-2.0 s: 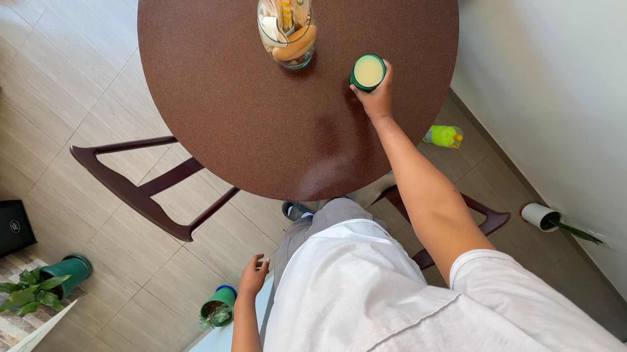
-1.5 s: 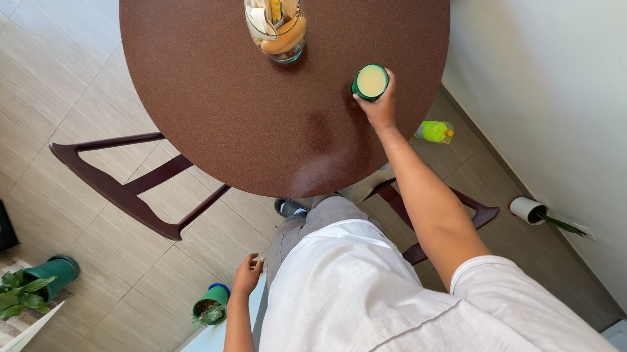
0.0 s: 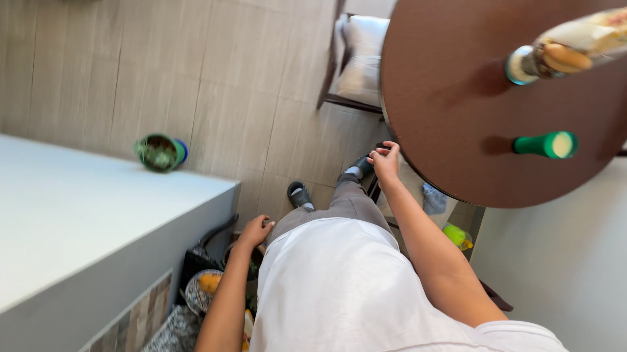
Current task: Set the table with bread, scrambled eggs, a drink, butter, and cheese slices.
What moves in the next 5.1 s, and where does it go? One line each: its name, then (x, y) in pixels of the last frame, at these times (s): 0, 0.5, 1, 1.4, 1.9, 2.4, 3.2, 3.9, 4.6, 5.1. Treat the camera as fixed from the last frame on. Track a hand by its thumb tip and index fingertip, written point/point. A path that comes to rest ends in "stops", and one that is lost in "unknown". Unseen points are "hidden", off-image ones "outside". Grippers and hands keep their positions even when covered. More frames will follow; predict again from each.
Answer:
blue patterned plate: (204, 291) (204, 291) (204, 291) (204, 291) (204, 291) (187, 298) (169, 284) (182, 295) outside outside
plump bread roll: (211, 283) (211, 283) (211, 283) (211, 283) (211, 283) (187, 286) (169, 271) (187, 286) outside outside
slender split bread roll: hidden outside outside outside outside (157, 339) (128, 338) outside outside outside
silver fork: hidden hidden hidden hidden (223, 263) (203, 273) (188, 259) (211, 278) outside outside
left hand: (274, 223)/(268, 218) (264, 301)/(261, 295) outside outside outside outside outside outside/(111, 344) outside outside
right hand: (372, 153)/(384, 143) (261, 238)/(258, 227) (255, 289)/(248, 283) (256, 303)/(253, 298) (227, 289)/(223, 279) (206, 296)/(204, 290) (189, 285)/(187, 276) (202, 309)/(203, 298) outside outside

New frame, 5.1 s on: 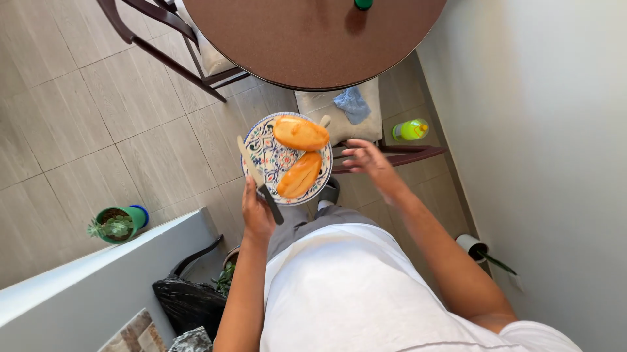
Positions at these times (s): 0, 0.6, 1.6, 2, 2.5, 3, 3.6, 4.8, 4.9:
blue patterned plate: (287, 158) (254, 70) outside outside outside outside outside (297, 7) (297, 7)
plump bread roll: (300, 133) (270, 44) outside outside outside outside outside outside outside
slender split bread roll: (299, 175) (260, 84) (269, 6) outside outside outside outside outside outside
black-handled knife: (260, 180) (221, 77) outside outside (269, 1) outside outside outside outside
silver fork: (324, 122) (302, 60) outside outside hidden hidden hidden hidden hidden
dark wooden chair with cream cushion: (348, 122) (358, 143) (357, 93) stops
left hand: (248, 177)/(262, 163) (216, 87)/(234, 81) (237, 3)/(255, 11) outside/(274, 7) (267, 4)/(274, 12) (278, 7)/outside (269, 3)/(262, 4) outside (299, 7)/outside
right hand: (359, 151)/(350, 143) (359, 160)/(372, 158) (379, 98)/(401, 79) outside outside outside (303, 4)/outside outside (326, 0)/(324, 1)

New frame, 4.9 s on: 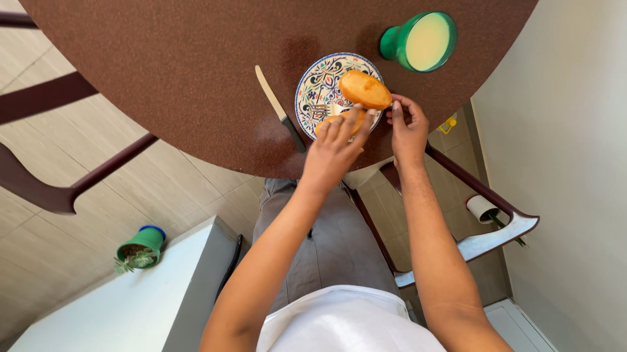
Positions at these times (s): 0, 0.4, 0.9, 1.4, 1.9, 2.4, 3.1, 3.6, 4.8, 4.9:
plump bread roll: (365, 90) (365, 90) (365, 90) (365, 90) (365, 90) (365, 90) (365, 90) (365, 90) (385, 92) (384, 88)
slender split bread roll: (338, 123) (338, 123) (338, 123) (338, 123) (338, 123) (338, 123) (338, 123) (338, 123) (346, 96) (346, 97)
silver fork: hidden (390, 115) (409, 149) (269, 156) (242, 122) (249, 105) (259, 109) (281, 141) stops
left hand: (358, 147)/(369, 113) (369, 127)/(388, 99) (366, 147)/(372, 109) (310, 163)/(307, 151) (269, 138)/(264, 139) (269, 127)/(265, 128) (280, 131)/(267, 131) (326, 162)/(310, 145) (344, 124)/(331, 102) (346, 122)/(328, 99)
right hand: (395, 103)/(390, 97) (407, 118)/(403, 115) (446, 163)/(446, 158) (320, 181)/(319, 176) (319, 167)/(315, 152) (345, 164)/(343, 149) (368, 172)/(363, 156) (372, 141)/(380, 115) (382, 117)/(407, 89) (385, 115)/(406, 83)

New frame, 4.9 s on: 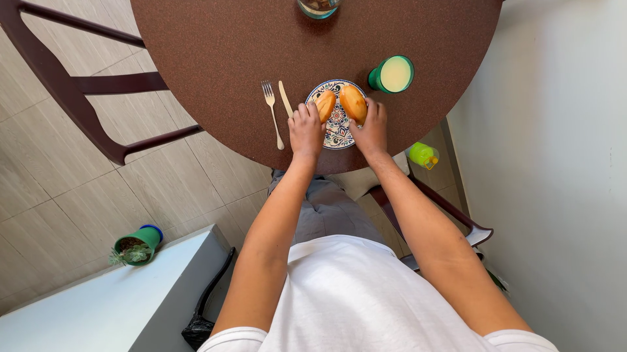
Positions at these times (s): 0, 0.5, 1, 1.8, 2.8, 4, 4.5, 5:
blue patterned plate: (337, 114) (337, 114) (337, 114) (337, 114) (335, 90) (279, 45) (264, 81) (264, 81)
plump bread roll: (354, 104) (353, 98) (352, 99) (348, 96) (344, 61) (289, 16) (282, 53) (282, 53)
slender split bread roll: (324, 106) (325, 103) (320, 103) (323, 97) (310, 66) (269, 12) (280, 19) (280, 19)
left hand: (324, 124)/(310, 104) (313, 116)/(309, 98) (322, 122)/(308, 101) (324, 117)/(309, 91) (312, 86)/(284, 61) (244, 214)/(230, 209) (238, 221)/(243, 219) (275, 265)/(276, 256)
right hand: (352, 122)/(367, 99) (360, 116)/(369, 90) (351, 116)/(365, 92) (357, 113)/(365, 84) (363, 102)/(366, 92) (317, 60)/(333, 43) (301, 95)/(305, 85) (240, 219)/(240, 215)

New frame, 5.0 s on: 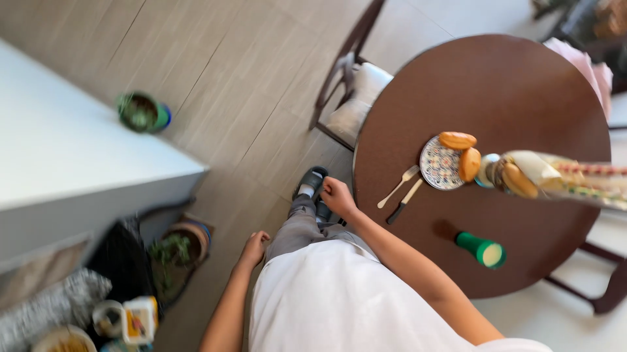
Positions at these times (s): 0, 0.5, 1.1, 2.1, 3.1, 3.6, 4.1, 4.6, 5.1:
white and yellow butter tub: (140, 320) (140, 320) (140, 320) (140, 320) (174, 255) (187, 269) (198, 271) (208, 275) (312, 323)
blue cheese slice packet: hidden (104, 337) (104, 337) (104, 337) (146, 298) (156, 323) (147, 350) outside outside
left hand: (260, 243)/(268, 238) (265, 283)/(263, 279) (188, 288)/(191, 285) (146, 267)/(143, 267) (178, 288)/(176, 282) (182, 309)/(176, 304) (170, 333)/(169, 324) (168, 346)/(168, 332) (222, 323)/(224, 309)
right hand: (324, 192)/(332, 190) (296, 211)/(298, 207) (234, 224)/(239, 220) (191, 247)/(197, 244) (197, 253)/(204, 248) (208, 260)/(211, 258) (214, 263)/(229, 252) (218, 267)/(227, 261) (318, 317)/(314, 306)

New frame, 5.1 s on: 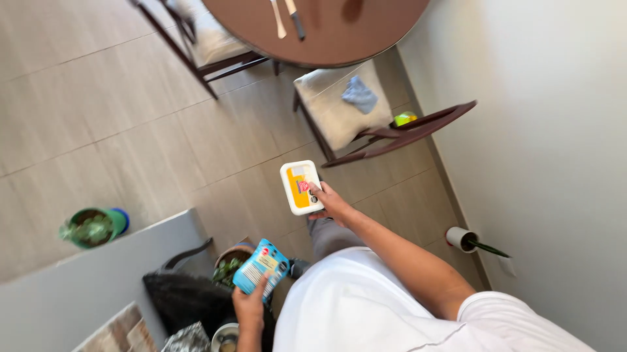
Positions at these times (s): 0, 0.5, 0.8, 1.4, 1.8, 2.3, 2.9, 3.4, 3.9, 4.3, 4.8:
white and yellow butter tub: (302, 187) (314, 77) (300, 12) outside outside outside stops
blue cheese slice packet: (262, 269) (252, 141) (230, 81) (230, 9) (250, 7) (252, 6) outside outside outside outside outside
left hand: (266, 277)/(260, 270) (256, 151)/(249, 150) (233, 93)/(233, 95) (232, 22)/(232, 28) (250, 18)/(248, 25) (253, 14)/(249, 23) outside/(253, 8) outside (243, 31)/(240, 38) (201, 150)/(195, 159) (200, 111)/(199, 116)
right hand: (310, 187)/(308, 191) (324, 80)/(316, 87) (308, 20)/(303, 28) outside outside outside outside outside outside outside/(308, 3) (304, 14)/(310, 17)

